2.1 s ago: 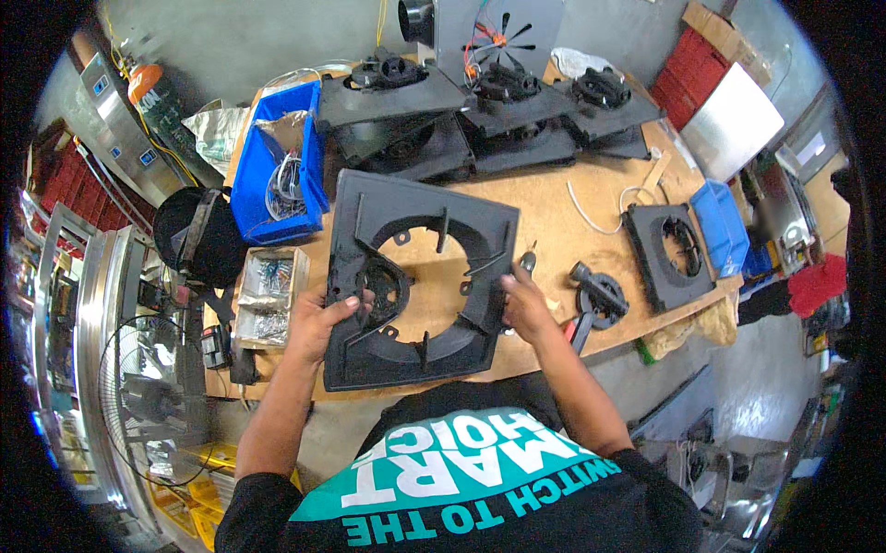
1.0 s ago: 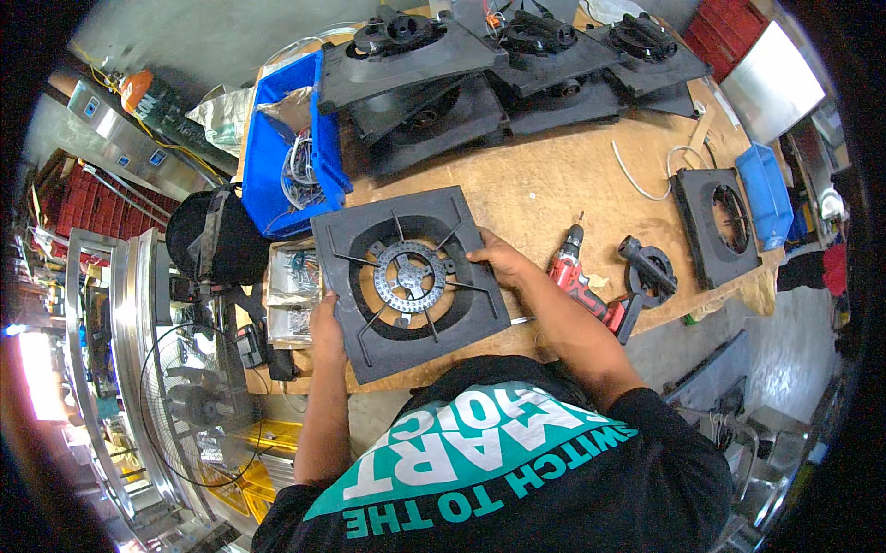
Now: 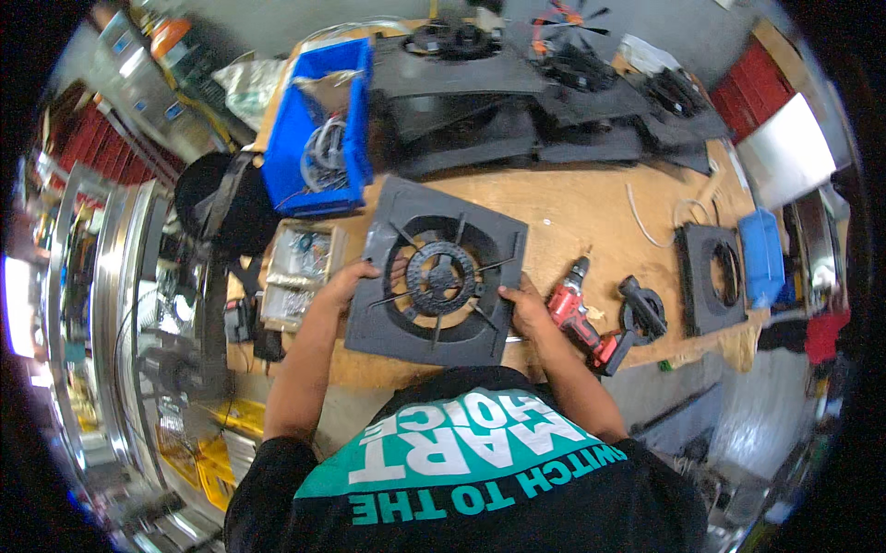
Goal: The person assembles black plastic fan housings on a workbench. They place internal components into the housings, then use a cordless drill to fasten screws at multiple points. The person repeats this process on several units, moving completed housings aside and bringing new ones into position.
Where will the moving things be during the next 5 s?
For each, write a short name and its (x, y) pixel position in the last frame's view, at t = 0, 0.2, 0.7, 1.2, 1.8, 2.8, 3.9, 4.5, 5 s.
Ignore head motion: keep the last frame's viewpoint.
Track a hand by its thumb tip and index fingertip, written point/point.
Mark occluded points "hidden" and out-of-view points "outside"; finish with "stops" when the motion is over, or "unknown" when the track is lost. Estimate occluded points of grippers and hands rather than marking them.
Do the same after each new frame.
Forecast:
small silver bolt: hidden hidden hidden hidden hidden (450, 322) (431, 233) (426, 241) (417, 242)
left hand: (375, 272)/(399, 262) (386, 267)/(404, 262) (312, 257)/(298, 251) (315, 259)/(303, 252) (292, 250)/(288, 247) (442, 327)/(444, 325) (369, 257)/(369, 256) (371, 259)/(378, 258) (356, 257)/(353, 249)
right hand: (498, 289)/(502, 270) (504, 280)/(516, 255) (606, 291)/(610, 273) (618, 336)/(623, 322) (619, 336)/(624, 321) (476, 329)/(470, 309) (437, 241)/(436, 230) (436, 244)/(428, 236) (423, 248)/(423, 239)

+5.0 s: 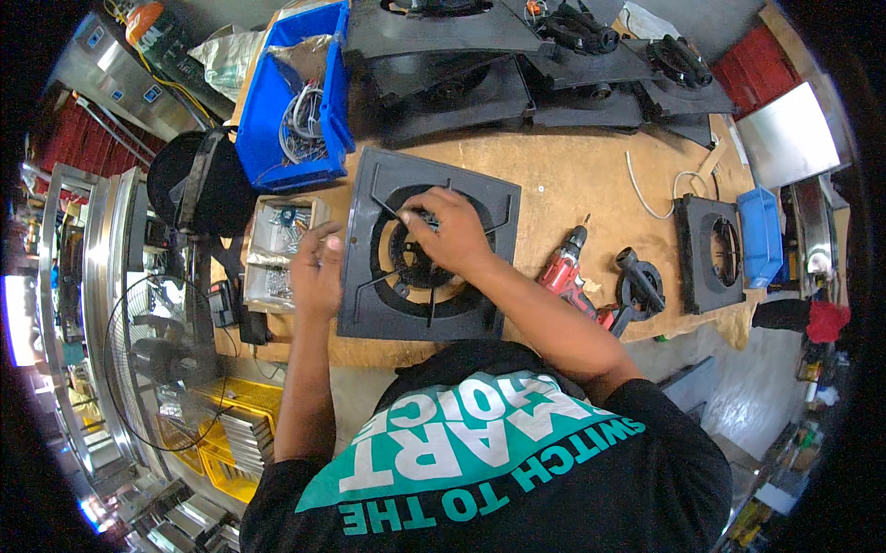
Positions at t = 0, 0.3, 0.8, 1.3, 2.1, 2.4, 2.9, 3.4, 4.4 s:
small silver bolt: hidden (417, 282) (458, 282) (410, 283) (403, 285) (403, 286) (400, 284) (400, 283) hidden
left hand: (336, 234)/(334, 224) (449, 282)/(421, 234) (336, 214)/(334, 216) (366, 243)/(378, 226) (354, 226)/(373, 230) (352, 222)/(368, 229) (351, 218)/(366, 226) (351, 217)/(369, 226) (443, 246)/(447, 227)
right hand: (409, 220)/(409, 210) (403, 282)/(399, 280) (454, 293)/(450, 282) (413, 291)/(414, 277) (405, 292)/(405, 282) (405, 294)/(409, 283) (405, 292)/(406, 282) (404, 290)/(404, 276) (444, 298)/(447, 260)

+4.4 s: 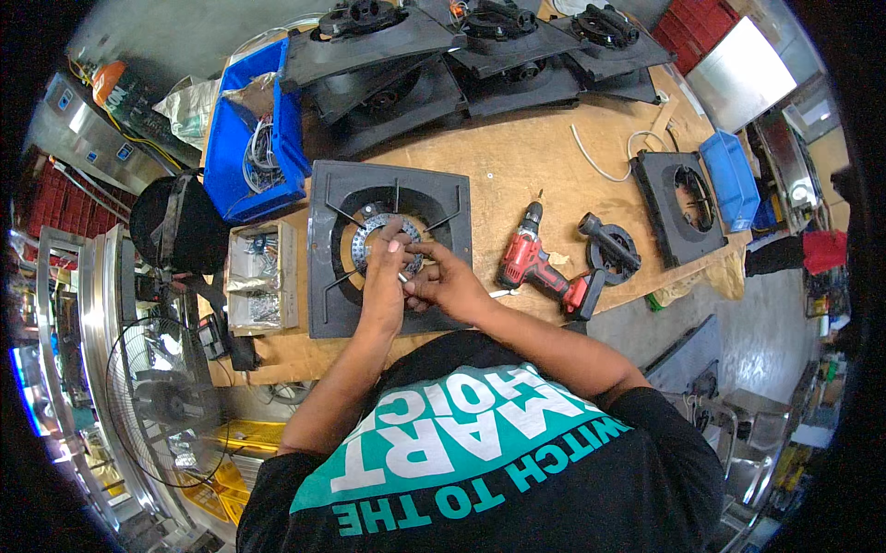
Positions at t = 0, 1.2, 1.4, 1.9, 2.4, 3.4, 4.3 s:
red cordless drill: (533, 260) (533, 260) (533, 260) (533, 260) (530, 254) (526, 254) (489, 289)
small silver bolt: (406, 278) (426, 241) (420, 243) (432, 251) stops
left hand: (392, 238)/(398, 223) (330, 260)/(335, 237) (328, 263)/(336, 235) (280, 266)/(270, 263) (280, 300)/(268, 302) (268, 306)/(264, 306) (341, 334)/(328, 327)
right hand: (405, 290)/(404, 255) (435, 251)/(438, 249) (429, 248)/(432, 250) (490, 250)/(486, 236) (543, 288)/(553, 245) (538, 284)/(548, 246) (503, 320)/(489, 290)

